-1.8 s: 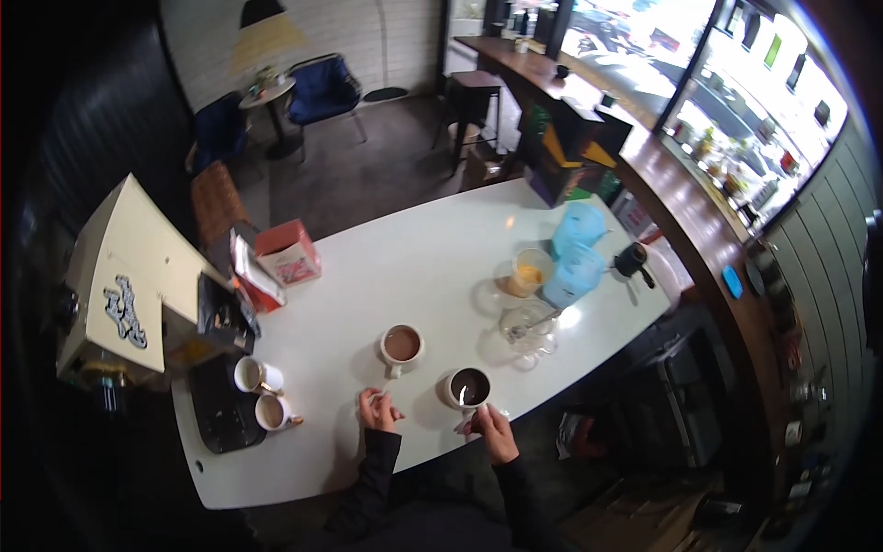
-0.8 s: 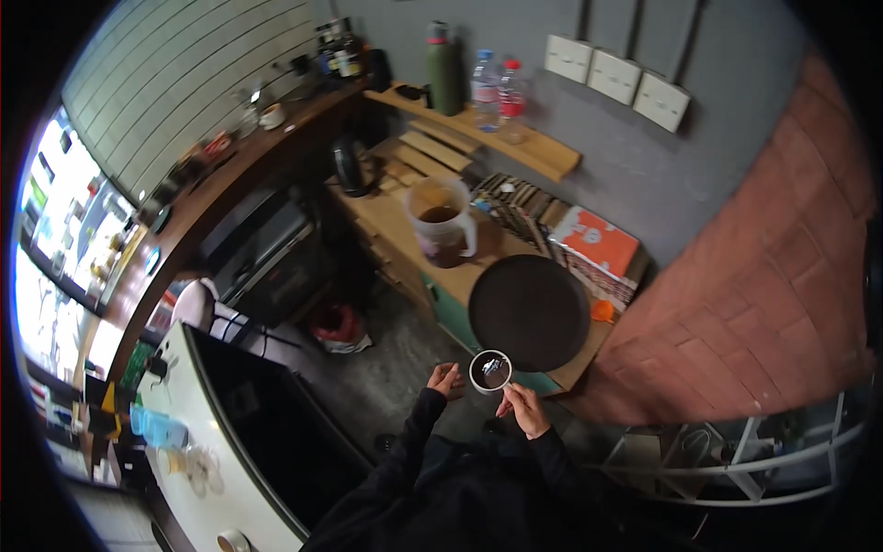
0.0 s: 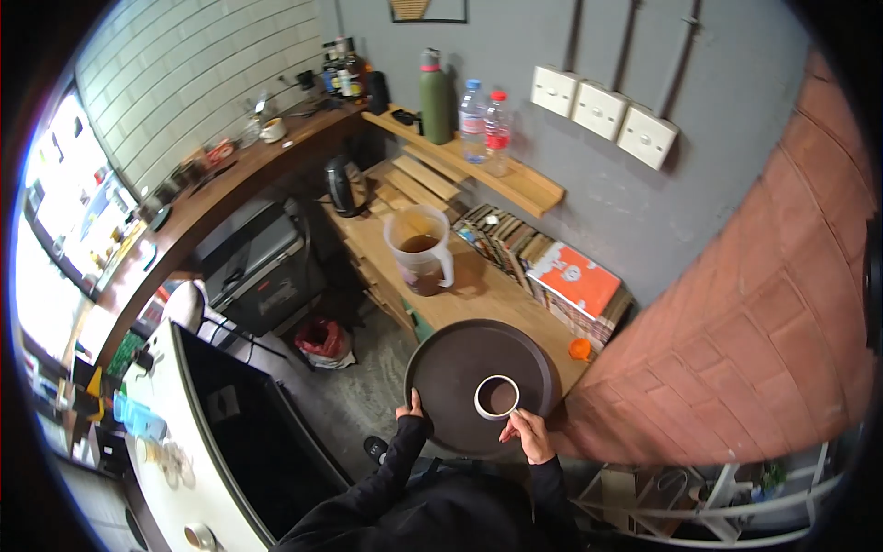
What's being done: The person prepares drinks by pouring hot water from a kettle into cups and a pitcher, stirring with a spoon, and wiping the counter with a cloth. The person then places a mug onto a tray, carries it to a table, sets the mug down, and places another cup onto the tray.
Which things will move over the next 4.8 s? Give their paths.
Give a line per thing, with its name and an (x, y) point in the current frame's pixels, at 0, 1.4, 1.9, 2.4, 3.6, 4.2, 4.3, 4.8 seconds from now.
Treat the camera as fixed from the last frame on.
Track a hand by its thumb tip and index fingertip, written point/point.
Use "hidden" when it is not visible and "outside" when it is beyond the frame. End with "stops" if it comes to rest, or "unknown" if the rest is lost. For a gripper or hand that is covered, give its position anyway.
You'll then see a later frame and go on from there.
large white mug of dark coffee: (497, 397) (299, 515) outside outside hidden hidden hidden hidden
round dark serving tray: (479, 386) outside outside hidden hidden hidden hidden hidden
left hand: (415, 389)/(419, 408) outside outside outside unknown
right hand: (514, 415)/(508, 428) (289, 454)/(296, 457) outside outside unknown

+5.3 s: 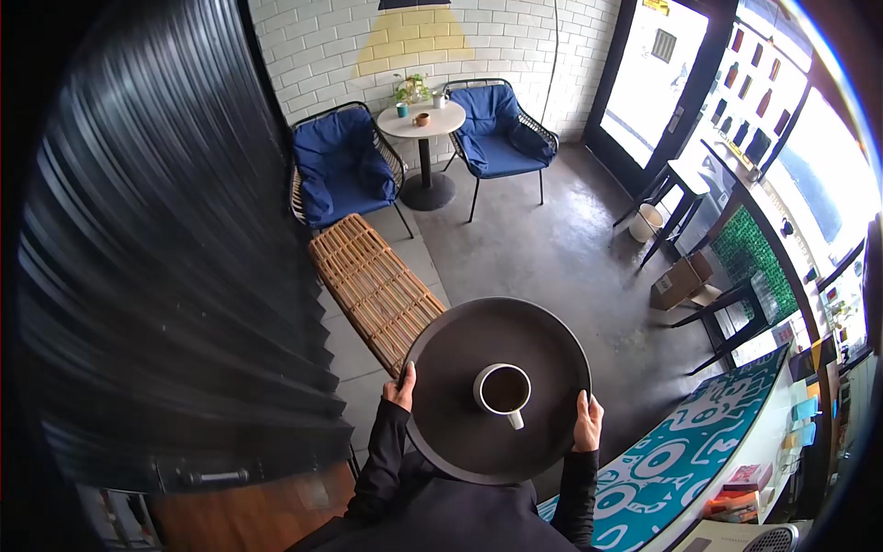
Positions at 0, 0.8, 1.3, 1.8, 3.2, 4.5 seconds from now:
large white mug of dark coffee: (502, 389) (540, 243) (565, 185) (529, 132) (405, 142) hidden
round dark serving tray: (495, 391) (543, 237) (565, 179) (528, 126) (408, 134) hidden
small white cup of light brown drink: (439, 99) (439, 99) (439, 99) (439, 99) (438, 94) (421, 104)
left hand: (413, 364)/(405, 394) (477, 227)/(472, 242) (510, 182)/(508, 190) (490, 132)/(488, 146) (395, 134)/(397, 143) unknown
right hand: (582, 391)/(575, 405) (603, 229)/(596, 237) (610, 169)/(612, 177) (563, 114)/(562, 119) (439, 97)/(440, 87) (421, 108)/(420, 101)

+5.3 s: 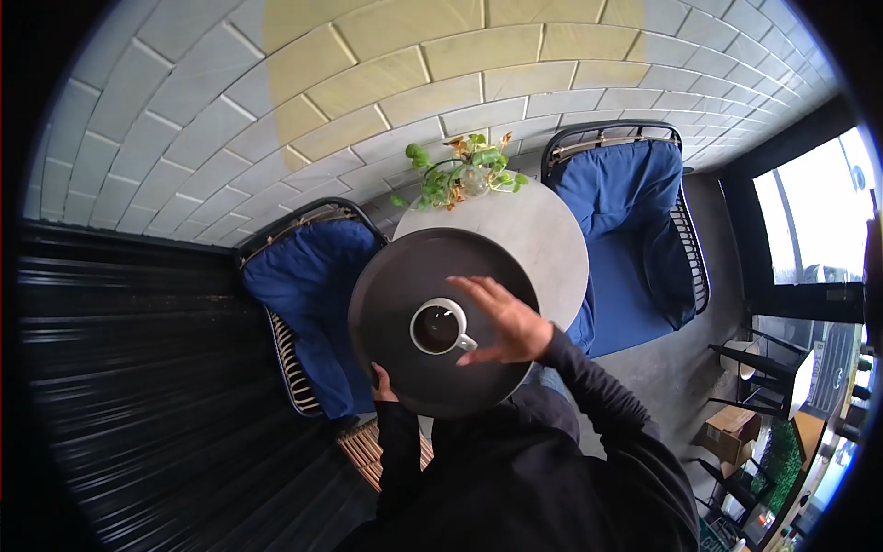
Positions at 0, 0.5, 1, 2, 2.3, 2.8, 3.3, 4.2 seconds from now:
large white mug of dark coffee: (439, 326) (492, 296) (566, 240) (531, 230) stops
round dark serving tray: (444, 323) (460, 302) hidden hidden hidden hidden (480, 305) (710, 449)
small white cup of light brown drink: hidden hidden (492, 271) (492, 271) (491, 271) (511, 280) (646, 351) (746, 483)
left hand: (372, 364)/(386, 354) (382, 336)/(391, 333) unknown
right hand: (466, 356)/(460, 277) (490, 320)/(499, 266) (552, 253)/(570, 217) (516, 232)/(528, 203) (493, 296)/(489, 252) (506, 298)/(515, 263) (631, 361)/(661, 342) (734, 484)/(751, 480)

